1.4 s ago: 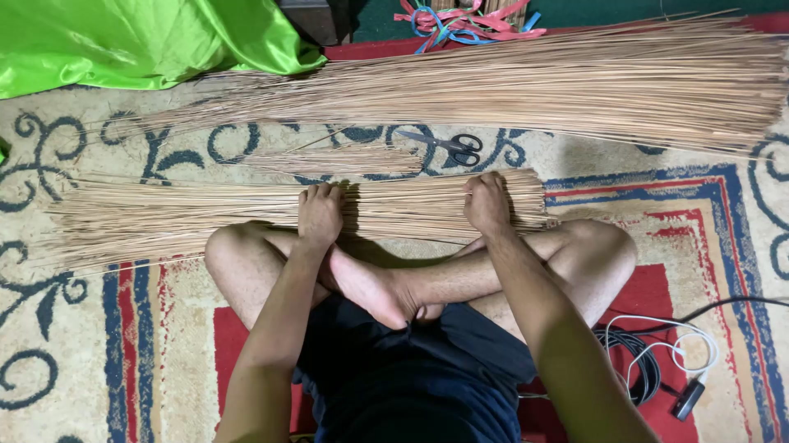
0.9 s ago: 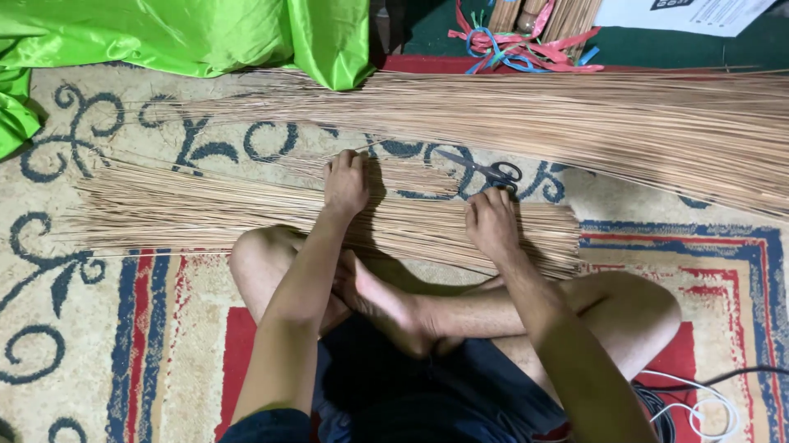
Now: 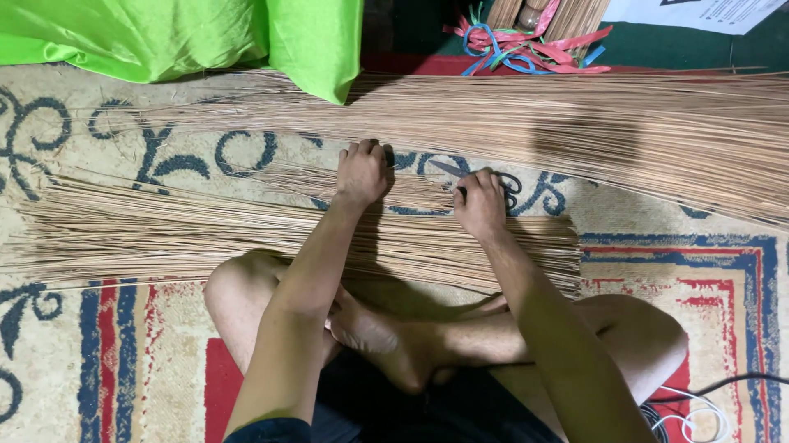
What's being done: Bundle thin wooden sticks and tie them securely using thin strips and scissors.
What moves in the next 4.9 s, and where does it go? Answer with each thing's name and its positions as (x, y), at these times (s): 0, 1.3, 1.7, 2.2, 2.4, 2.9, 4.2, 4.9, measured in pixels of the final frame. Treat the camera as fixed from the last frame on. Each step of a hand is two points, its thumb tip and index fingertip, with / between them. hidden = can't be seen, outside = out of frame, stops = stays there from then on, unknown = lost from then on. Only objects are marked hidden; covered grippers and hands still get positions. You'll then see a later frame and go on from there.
few thin wooden sticks: hidden (432, 156) (417, 218) (420, 221) (414, 221) (401, 221) (331, 215) (330, 214)
left hand: (383, 165)/(380, 159) (391, 159)/(394, 149) (364, 216)/(372, 209) (427, 234)/(434, 228) (426, 234)/(437, 226) (398, 232)/(395, 228) (389, 239)/(409, 218) (398, 228)/(409, 223)
right hand: (457, 195)/(462, 186) (464, 191)/(468, 179) (481, 217)/(483, 214) (473, 227)/(473, 223) (468, 231)/(466, 225) (496, 235)/(496, 230) (571, 242)/(576, 262) (582, 244)/(573, 242)

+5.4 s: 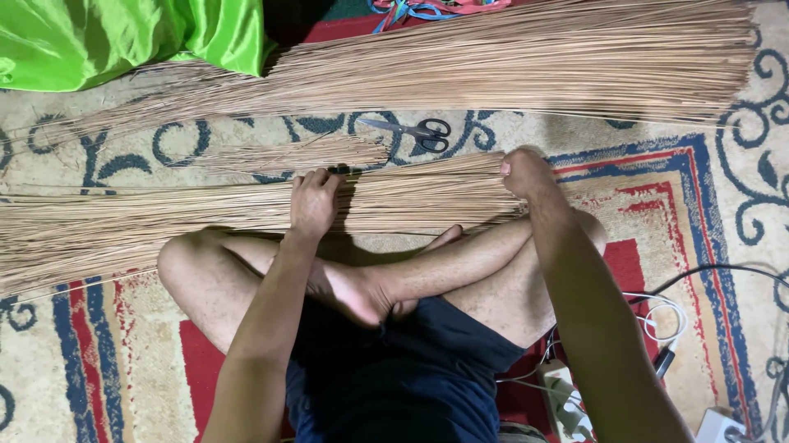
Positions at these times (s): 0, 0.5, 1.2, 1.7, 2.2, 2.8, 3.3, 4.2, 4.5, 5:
few thin wooden sticks: (265, 185) (264, 185) (285, 171) (285, 178) (283, 195) (366, 227) (443, 249) (511, 277) (509, 290) (508, 277)
left hand: (335, 187)/(340, 182) (334, 189)/(338, 185) (311, 169)/(316, 167) (312, 181)/(316, 179) (321, 193)/(328, 192) (334, 237)/(341, 235) (356, 251)/(360, 249) (333, 258)/(336, 256) (357, 263)/(361, 260) (360, 260)/(364, 256)
right hand: (507, 178)/(501, 172) (508, 181)/(505, 174) (521, 132)/(533, 116) (529, 135)/(542, 126) (526, 145)/(562, 131) (434, 234)/(430, 230) (407, 256)/(407, 254) (429, 270)/(428, 270) (403, 279)/(401, 279) (397, 278)/(400, 280)

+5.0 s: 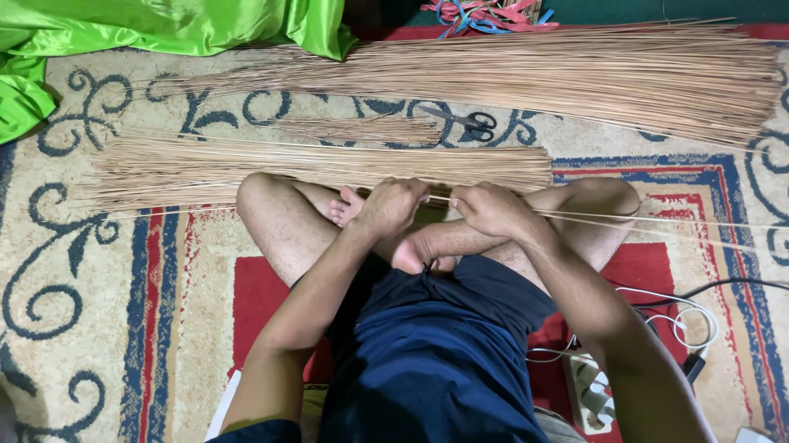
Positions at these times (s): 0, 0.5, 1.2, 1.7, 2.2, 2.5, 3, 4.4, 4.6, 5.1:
black-handled scissors: (464, 121) (464, 121) (464, 121) (464, 121) (466, 122) (468, 126) (445, 115) (431, 121) (430, 121) (421, 117)
few thin wooden sticks: (555, 215) (562, 218) (564, 231) (571, 232) (507, 219) (496, 209) (494, 212) (463, 224) (464, 225) (475, 241)
left hand: (418, 201)/(422, 199) (381, 180)/(385, 180) (414, 185)/(415, 172) (399, 161)/(401, 147) (396, 155)/(400, 144) (403, 153)/(403, 143) (404, 150)/(399, 145) (406, 147)/(401, 140) (406, 149)/(402, 141) (404, 154)/(400, 148)
right hand: (457, 204)/(457, 210) (471, 197)/(469, 204) (435, 187)/(434, 197) (434, 176)/(431, 190) (483, 131)/(486, 125) (480, 136)/(485, 128) (441, 129)/(455, 124) (434, 130)/(452, 120) (432, 128)/(451, 120) (422, 128)/(440, 122)

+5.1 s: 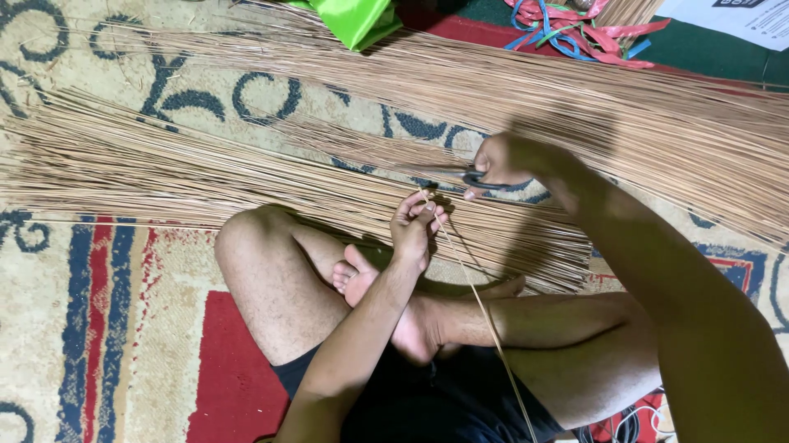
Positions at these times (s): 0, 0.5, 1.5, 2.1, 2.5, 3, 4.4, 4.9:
black-handled scissors: (466, 175) (510, 162) (515, 168) stops
few thin wooden sticks: (494, 337) (499, 345) (587, 280) (470, 220) (482, 219) hidden hidden hidden
left hand: (431, 205)/(426, 192) (429, 203)/(424, 191) (362, 168)/(297, 168) (402, 208)/(404, 208) (434, 230)/(444, 216) (398, 227)/(409, 213) (412, 223)/(409, 218) (414, 228)/(415, 219)
right hand: (466, 196)/(488, 189) (525, 191)/(529, 174) (499, 240)/(491, 243) (526, 252)/(517, 248) (501, 239)/(497, 235) (509, 242)/(503, 228) (485, 236)/(483, 231) (480, 234)/(478, 228)

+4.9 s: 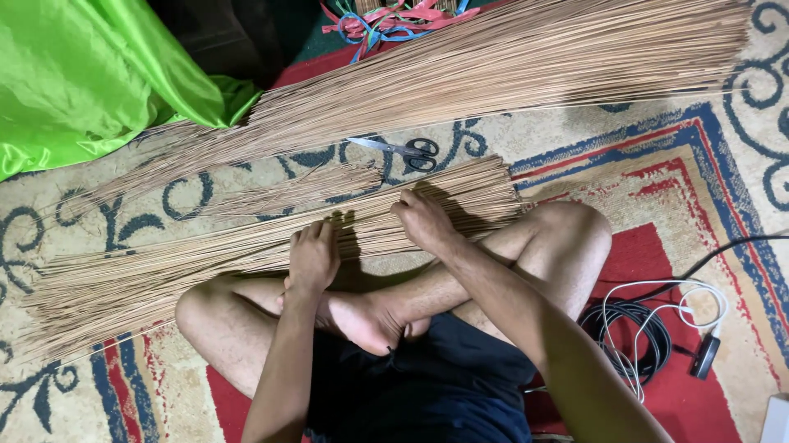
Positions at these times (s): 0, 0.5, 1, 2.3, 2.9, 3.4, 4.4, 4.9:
few thin wooden sticks: hidden hidden hidden hidden hidden (353, 133) (352, 134) (375, 193)
left hand: (334, 240)/(332, 233) (323, 235)/(323, 229) (323, 241)/(325, 234) (321, 176)/(321, 173) (309, 183)/(312, 173) (316, 187)/(324, 179) (336, 178)/(338, 175) (350, 217)/(354, 202)
right hand: (403, 219)/(397, 215) (405, 212)/(402, 212) (404, 212)/(404, 213) (405, 163)/(404, 149) (375, 139)/(376, 134) (369, 132)/(374, 133) (363, 136)/(359, 128) (391, 195)/(390, 191)

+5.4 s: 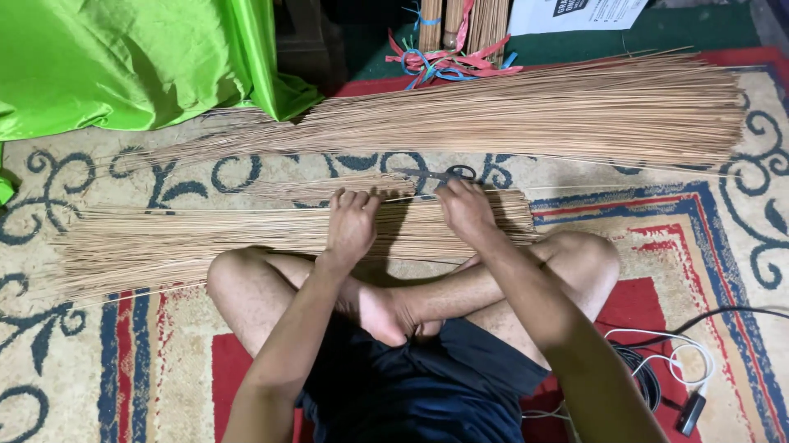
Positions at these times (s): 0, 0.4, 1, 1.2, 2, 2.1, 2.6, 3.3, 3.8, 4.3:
few thin wooden sticks: (419, 197) (392, 199) (362, 206) (341, 206) (325, 207) (323, 208) (319, 207) (327, 204) (326, 205) (332, 211)
left hand: (368, 212)/(379, 205) (342, 210)/(350, 202) (392, 214)/(397, 212) (362, 207)/(362, 208) (388, 218)/(394, 214) (387, 219)/(392, 216) (380, 219)/(389, 212) (357, 204)/(362, 200) (356, 206)/(360, 206) (367, 208)/(366, 212)
right hand: (437, 201)/(437, 195) (455, 204)/(456, 201) (436, 213)/(438, 211) (483, 201)/(482, 202) (519, 213)/(515, 212) (519, 213)/(516, 212) (521, 216)/(519, 210) (525, 171)/(531, 163) (518, 180)/(533, 168) (522, 181)/(548, 173)

